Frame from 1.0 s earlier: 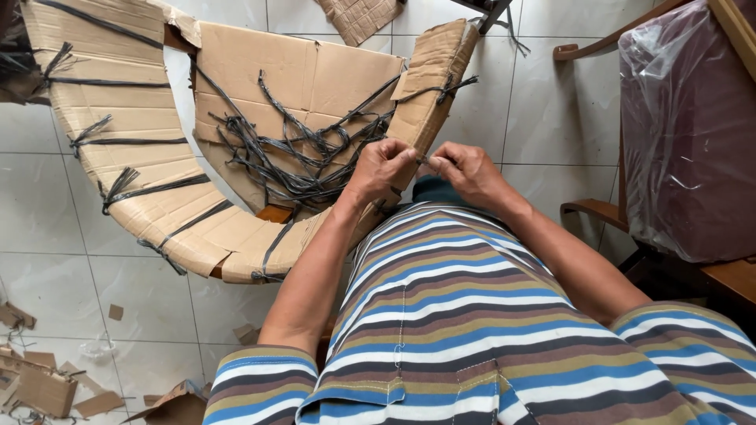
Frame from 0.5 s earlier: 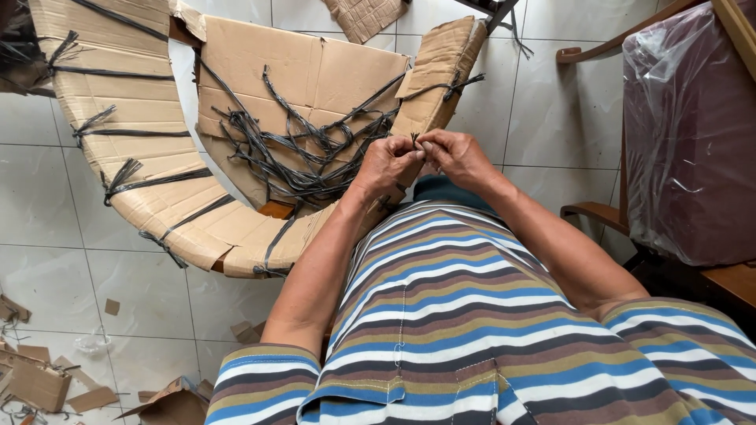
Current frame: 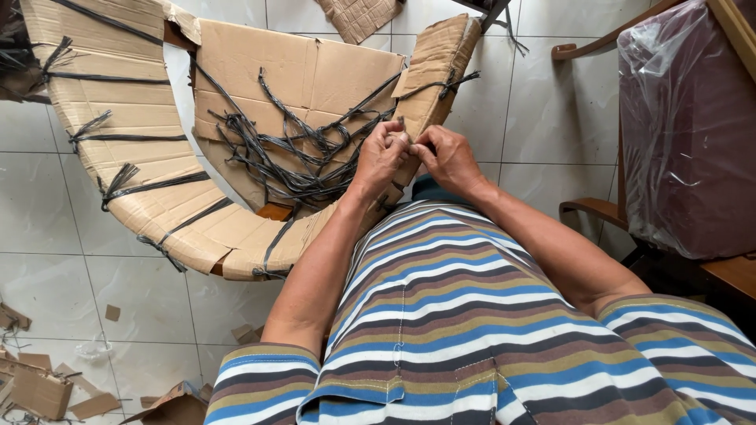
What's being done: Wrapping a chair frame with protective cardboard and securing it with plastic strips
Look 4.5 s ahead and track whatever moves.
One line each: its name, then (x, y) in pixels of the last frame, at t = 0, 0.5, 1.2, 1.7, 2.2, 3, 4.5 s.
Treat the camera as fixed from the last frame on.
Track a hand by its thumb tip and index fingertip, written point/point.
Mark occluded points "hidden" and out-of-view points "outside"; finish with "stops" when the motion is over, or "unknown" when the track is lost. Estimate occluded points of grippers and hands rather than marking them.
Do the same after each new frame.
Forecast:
left hand: (407, 138)/(405, 128) (409, 151)/(400, 122) (408, 148)/(407, 150) (405, 150)/(405, 148) (411, 152)/(411, 147) (392, 138)/(395, 141) (415, 137)/(418, 145)
right hand: (414, 146)/(416, 145) (415, 148)/(413, 144) (416, 144)/(418, 147) (415, 147)/(414, 141) (414, 146)/(413, 145) (441, 140)/(438, 148) (415, 135)/(412, 128)

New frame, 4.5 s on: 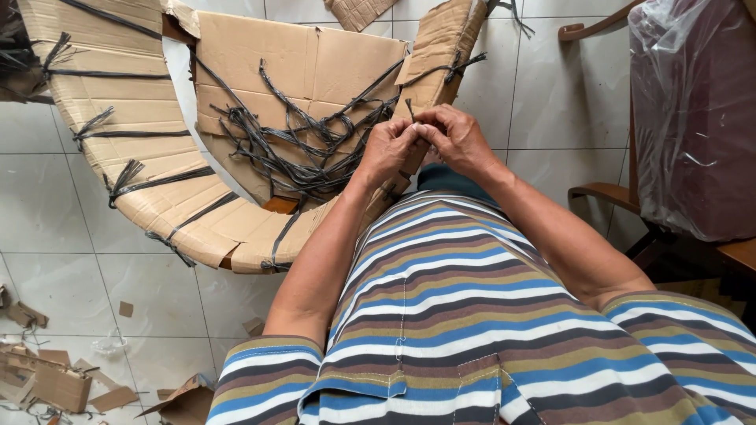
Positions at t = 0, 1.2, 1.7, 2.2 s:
left hand: (420, 125)/(423, 133) (411, 138)/(401, 105) (411, 133)/(408, 129) (419, 136)/(415, 132)
right hand: (420, 123)/(417, 116) (419, 134)/(416, 129) (421, 131)/(423, 134) (421, 128)/(421, 131)

